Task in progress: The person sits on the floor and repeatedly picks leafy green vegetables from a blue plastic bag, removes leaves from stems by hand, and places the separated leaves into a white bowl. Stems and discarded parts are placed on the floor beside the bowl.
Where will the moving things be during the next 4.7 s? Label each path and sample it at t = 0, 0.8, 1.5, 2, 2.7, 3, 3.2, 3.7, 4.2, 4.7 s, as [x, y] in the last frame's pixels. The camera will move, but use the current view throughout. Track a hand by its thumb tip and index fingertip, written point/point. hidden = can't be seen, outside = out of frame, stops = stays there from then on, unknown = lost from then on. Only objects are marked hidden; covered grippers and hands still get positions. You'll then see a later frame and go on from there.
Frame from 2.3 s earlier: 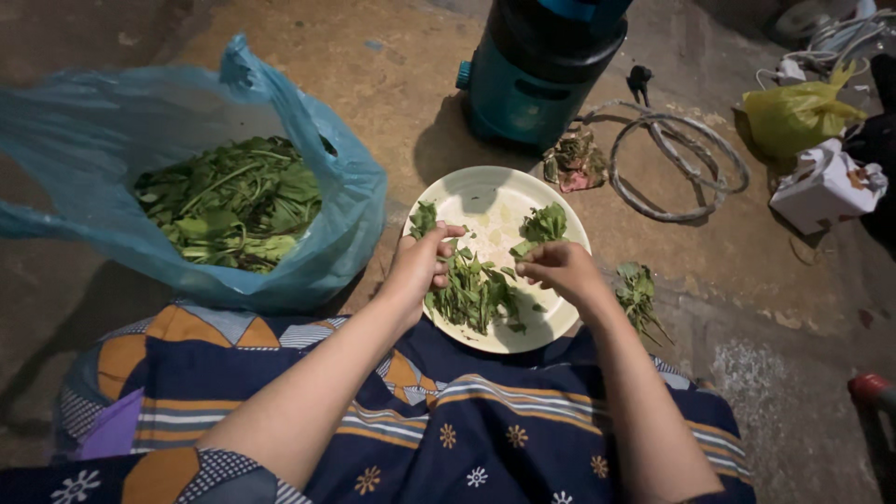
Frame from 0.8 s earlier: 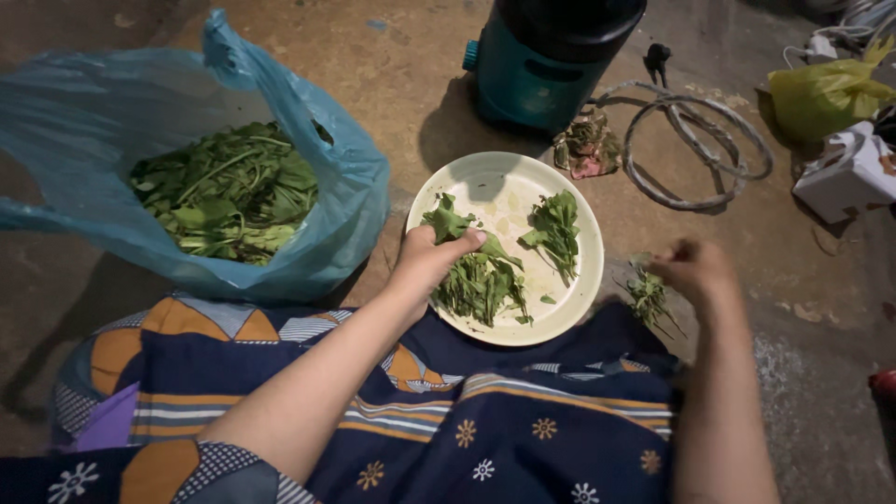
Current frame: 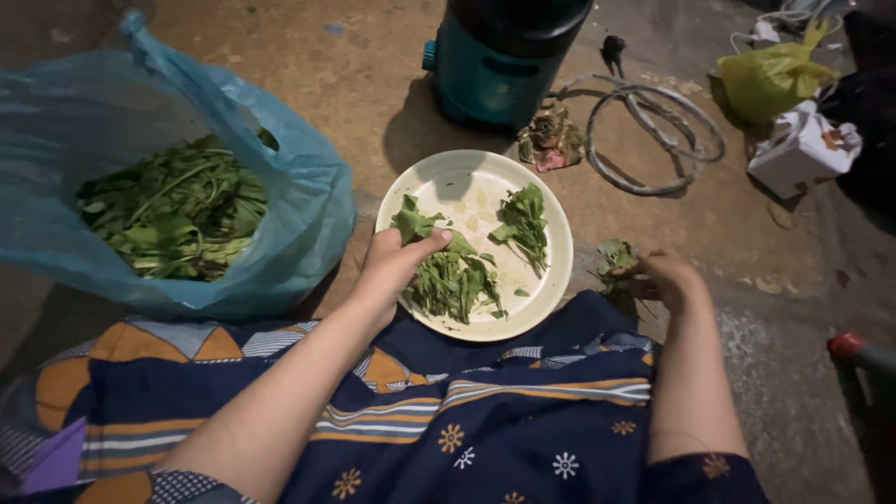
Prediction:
right hand: [637, 263]/[636, 261] [624, 275]/[640, 271] [630, 272]/[645, 278] [630, 264]/[645, 276] [632, 251]/[648, 261] [623, 263]/[641, 277] [621, 261]/[638, 276] [621, 259]/[632, 271] [657, 242]/[661, 248] [628, 216]/[634, 200]

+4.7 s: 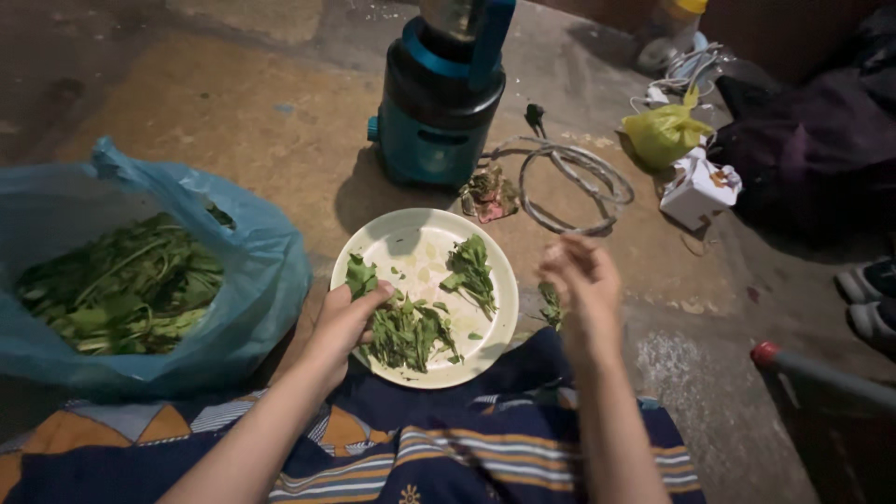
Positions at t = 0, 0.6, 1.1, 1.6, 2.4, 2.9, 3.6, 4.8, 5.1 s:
small bunch of green leaves: [360, 274] [363, 276] [368, 278] [363, 277] [358, 272] [375, 278] [370, 285] [348, 291] [348, 291]
left hand: [386, 290]/[387, 292] [395, 292]/[390, 292] [400, 296]/[404, 293] [397, 293]/[396, 288] [405, 302]/[380, 273] [415, 321]/[395, 278] [402, 304]/[394, 299] [393, 299]/[406, 316] [400, 304]/[412, 321]
right hand: [557, 257]/[562, 242] [498, 292]/[515, 268] [539, 253]/[517, 242] [497, 273]/[490, 270] [443, 294]/[448, 266] [431, 308]/[429, 279] [537, 273]/[542, 250] [433, 315]/[436, 295] [456, 308]/[454, 286]

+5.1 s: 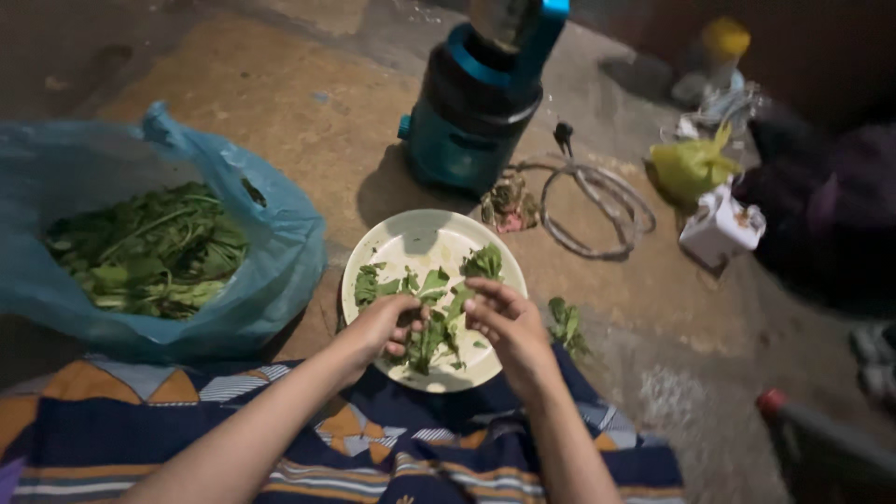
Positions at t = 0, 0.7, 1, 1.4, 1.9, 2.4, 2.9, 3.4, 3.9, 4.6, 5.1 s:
leafy green sprig: [433, 291] [431, 294] [429, 294] [408, 276] [409, 281] [420, 285] [425, 285] [433, 288] [430, 286] [433, 311] [439, 306]
left hand: [413, 302]/[424, 319] [423, 303]/[432, 317] [420, 302]/[433, 317] [402, 292]/[414, 296] [402, 296]/[412, 298] [420, 298]/[431, 296] [421, 302]/[428, 303] [428, 303]/[434, 312] [428, 306]/[438, 321] [431, 335]/[447, 339] [442, 319]/[433, 339]
right hand: [470, 310]/[469, 288] [443, 310]/[448, 302] [448, 309]/[451, 300] [476, 288]/[481, 279] [516, 277]/[513, 270] [457, 306]/[448, 296] [445, 309]/[442, 299] [444, 309]/[448, 302] [465, 297]/[470, 276] [445, 315]/[446, 302] [451, 310]/[454, 292]

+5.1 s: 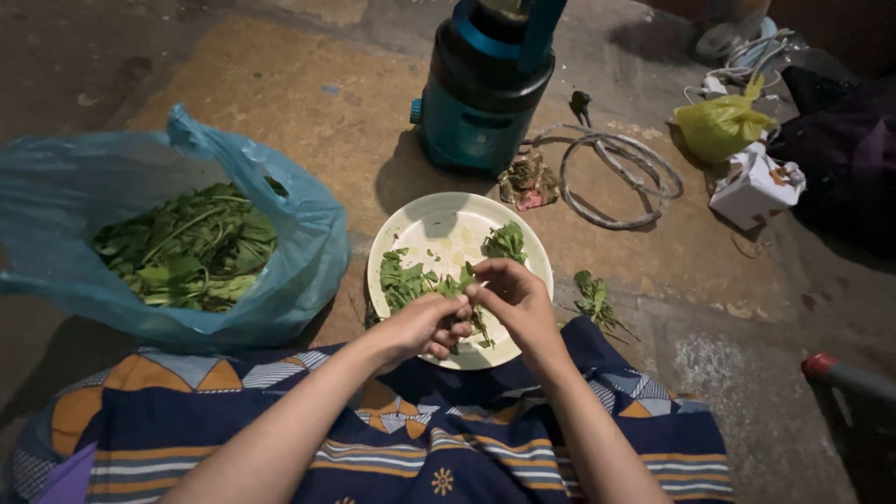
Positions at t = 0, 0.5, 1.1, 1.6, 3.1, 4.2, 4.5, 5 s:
leafy green sprig: [461, 287] [460, 311] [445, 316] [462, 282] hidden hidden hidden hidden
left hand: [464, 300]/[456, 319] [455, 326]/[447, 345] [431, 302]/[436, 330] [448, 292]/[447, 308] [467, 294]/[428, 243] [427, 252]/[371, 225] [393, 249]/[361, 238] [365, 221]/[417, 216]
right hand: [473, 290]/[476, 273] [456, 349]/[442, 279] [450, 327]/[443, 302] [474, 293]/[460, 290] [544, 270]/[552, 255] [580, 256]/[588, 251] [554, 284]/[560, 270] [625, 233]/[579, 253]

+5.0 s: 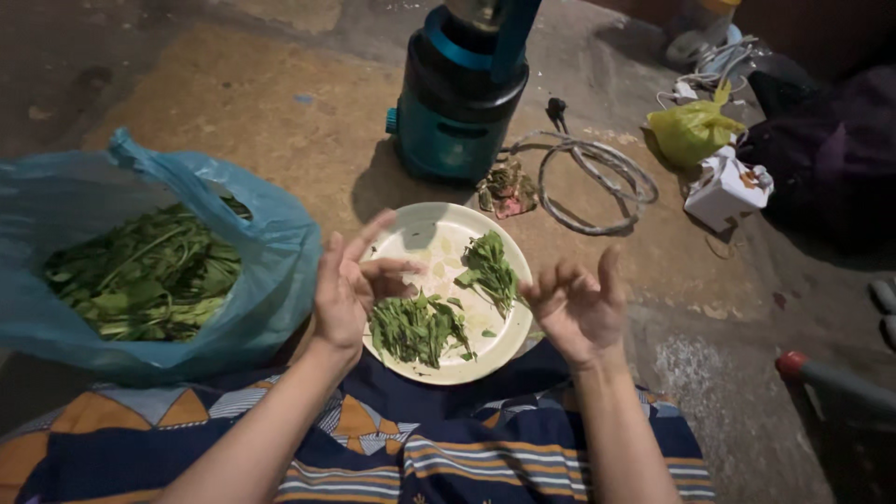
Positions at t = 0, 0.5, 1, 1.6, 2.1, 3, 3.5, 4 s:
left hand: [333, 240]/[391, 231] [417, 283]/[454, 339] [319, 233]/[377, 222] [281, 226]/[364, 298] [410, 286]/[399, 336] [318, 231]/[384, 213] [348, 248]/[344, 238] [353, 246]/[346, 237]
right hand: [607, 246]/[560, 268] [518, 301]/[493, 335] [561, 254]/[493, 268] [589, 259]/[531, 315] [476, 316]/[488, 348] [514, 271]/[480, 247] [413, 316]/[390, 283] [442, 301]/[444, 291]

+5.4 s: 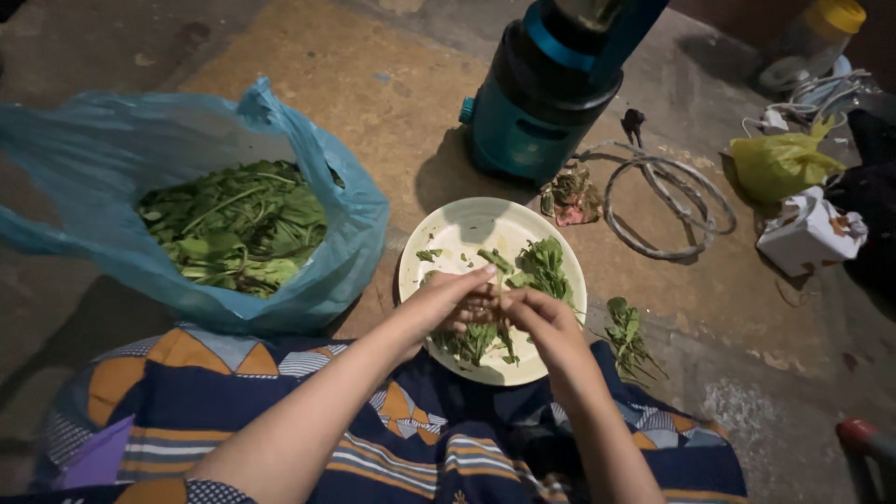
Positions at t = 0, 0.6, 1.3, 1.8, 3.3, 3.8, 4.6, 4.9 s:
green stalk with broad leaves: [500, 270] [461, 286] [453, 286] [452, 288] [455, 289] [406, 246] [451, 261] [425, 257]
left hand: [486, 273]/[494, 299] [460, 254]/[478, 267] [446, 247]/[462, 252] [448, 268]/[457, 249] [479, 282]/[493, 293] [418, 245]/[432, 244] [452, 257]/[456, 277] [447, 264]/[462, 262]
right hand: [509, 305]/[496, 307] [472, 336]/[463, 346] [471, 336]/[461, 350] [475, 337]/[464, 349] [475, 312]/[475, 308] [440, 334]/[440, 319] [489, 311]/[496, 293] [484, 322]/[489, 300]

